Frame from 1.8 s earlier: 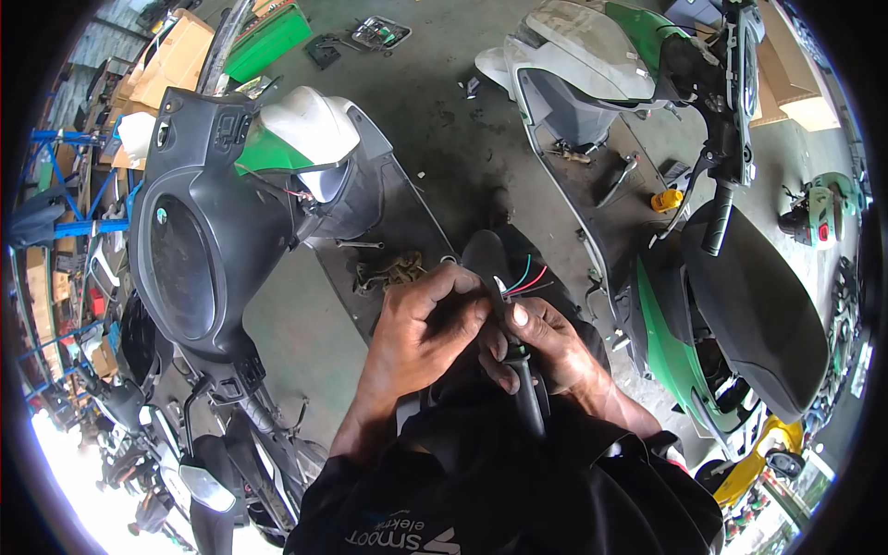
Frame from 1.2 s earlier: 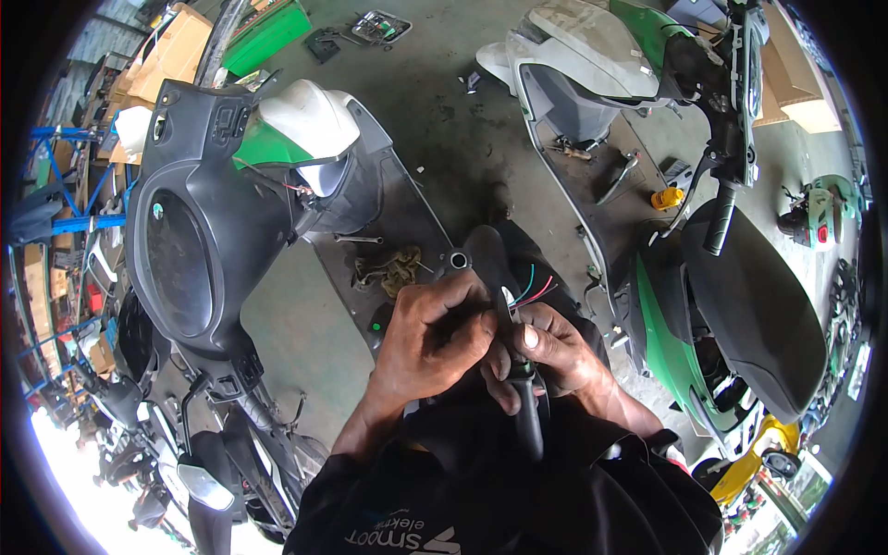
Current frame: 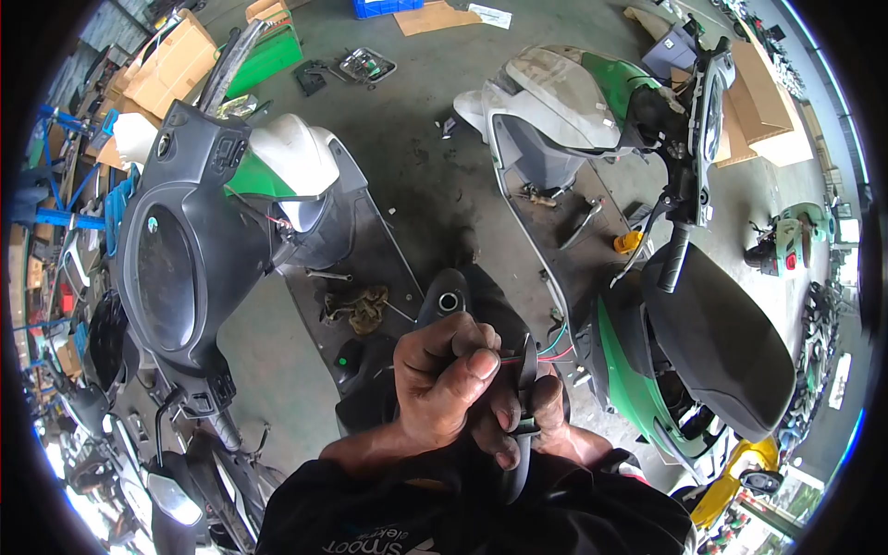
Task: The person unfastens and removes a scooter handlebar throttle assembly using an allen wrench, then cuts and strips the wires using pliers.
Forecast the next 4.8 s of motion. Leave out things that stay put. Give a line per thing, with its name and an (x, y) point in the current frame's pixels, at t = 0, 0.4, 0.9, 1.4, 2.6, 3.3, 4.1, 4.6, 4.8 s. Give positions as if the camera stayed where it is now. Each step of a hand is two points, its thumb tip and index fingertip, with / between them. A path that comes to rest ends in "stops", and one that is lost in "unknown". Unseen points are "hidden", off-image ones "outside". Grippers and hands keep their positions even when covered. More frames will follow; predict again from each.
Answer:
black-handled cutting pliers: (524, 420) (537, 406) (500, 418) (491, 412) (508, 419) (530, 426) (482, 410) (492, 391) (501, 389)
throttle cable with colored wire ends: (506, 361) (502, 344) (492, 334) (490, 342) (495, 342) (487, 339) (473, 311) (485, 317) (491, 324)
left hand: (491, 353)/(465, 373) (481, 340)/(469, 370) (461, 334)/(457, 357) (466, 333)/(451, 361) (471, 339)/(456, 366) (459, 336)/(453, 362) (454, 320)/(454, 315) (472, 328)/(465, 323) (475, 333)/(464, 332)
right hand: (565, 386)/(503, 425) (578, 364)/(507, 408) (533, 392)/(472, 418) (505, 401)/(464, 400) (554, 398)/(478, 416) (587, 394)/(504, 420) (499, 374)/(460, 398) (515, 344)/(467, 377) (521, 342)/(468, 373)

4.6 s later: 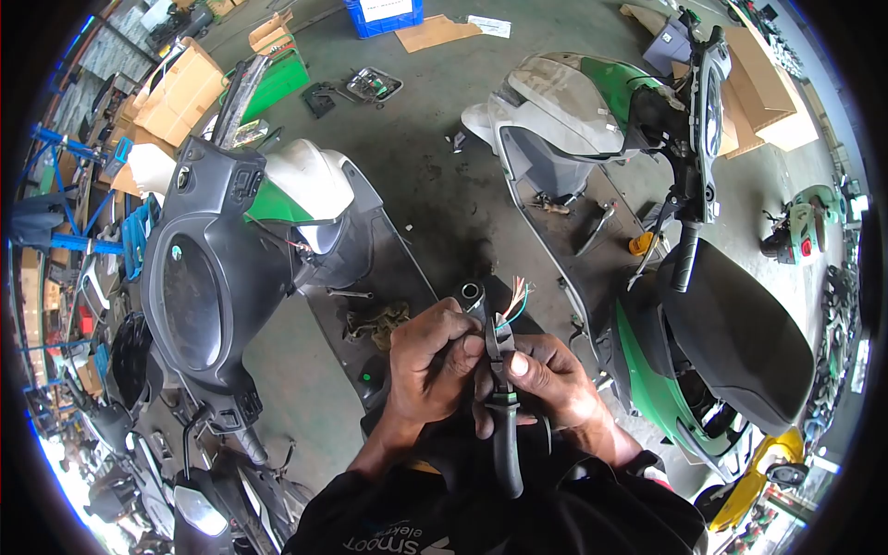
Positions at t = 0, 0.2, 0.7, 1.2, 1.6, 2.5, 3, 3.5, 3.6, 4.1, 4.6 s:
black-handled cutting pliers: (502, 397) (510, 395) (506, 402) (521, 422) (529, 428) (486, 420) (492, 413) (474, 427) (469, 427) (489, 424) (529, 435)
throttle cable with colored wire ends: (494, 329) (500, 335) (492, 340) (503, 358) (506, 367) (483, 337) (482, 363) (458, 371) (452, 369) (469, 360) (465, 360)
left hand: (482, 339)/(476, 335) (485, 344)/(476, 343) (476, 345)/(469, 366) (482, 361)/(474, 379) (478, 367)/(474, 385) (443, 340)/(446, 364) (458, 338)/(441, 375) (426, 343)/(420, 383) (420, 344)/(413, 384) (424, 335)/(428, 372) (414, 333)/(419, 373)
right hand: (520, 353)/(479, 385) (526, 350)/(480, 381) (523, 357)/(475, 395) (557, 382)/(494, 419) (569, 389)/(500, 424) (508, 381)/(464, 412) (487, 399)/(475, 403) (487, 412)/(457, 418) (486, 415)/(453, 420) (519, 409)/(473, 412) (586, 408)/(520, 416)

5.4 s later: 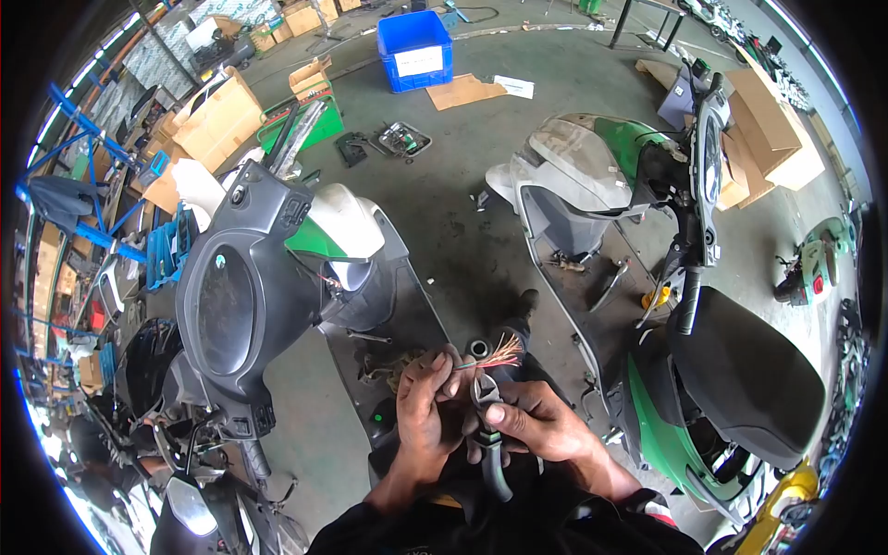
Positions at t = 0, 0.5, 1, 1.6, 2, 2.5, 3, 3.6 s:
black-handled cutting pliers: (490, 434) (507, 429) (507, 435) (513, 435) (545, 429) (519, 416) (492, 427) (505, 435)
throttle cable with colored wire ends: (477, 364) (489, 368) (492, 376) (497, 374) (501, 384) (481, 355) (487, 356) (501, 364)
left hand: (439, 353)/(447, 385) (455, 362)/(461, 394) (463, 370)/(475, 392) (475, 387)/(494, 385) (485, 396)/(480, 406) (478, 370)/(480, 373) (484, 365)/(484, 373) (497, 371)/(492, 382)
right hand: (490, 411)/(469, 426) (506, 402)/(475, 412) (508, 411)/(475, 412) (522, 403)/(490, 423) (550, 383)/(523, 409) (522, 398)/(508, 396) (492, 410)/(489, 410) (523, 405)/(485, 417)

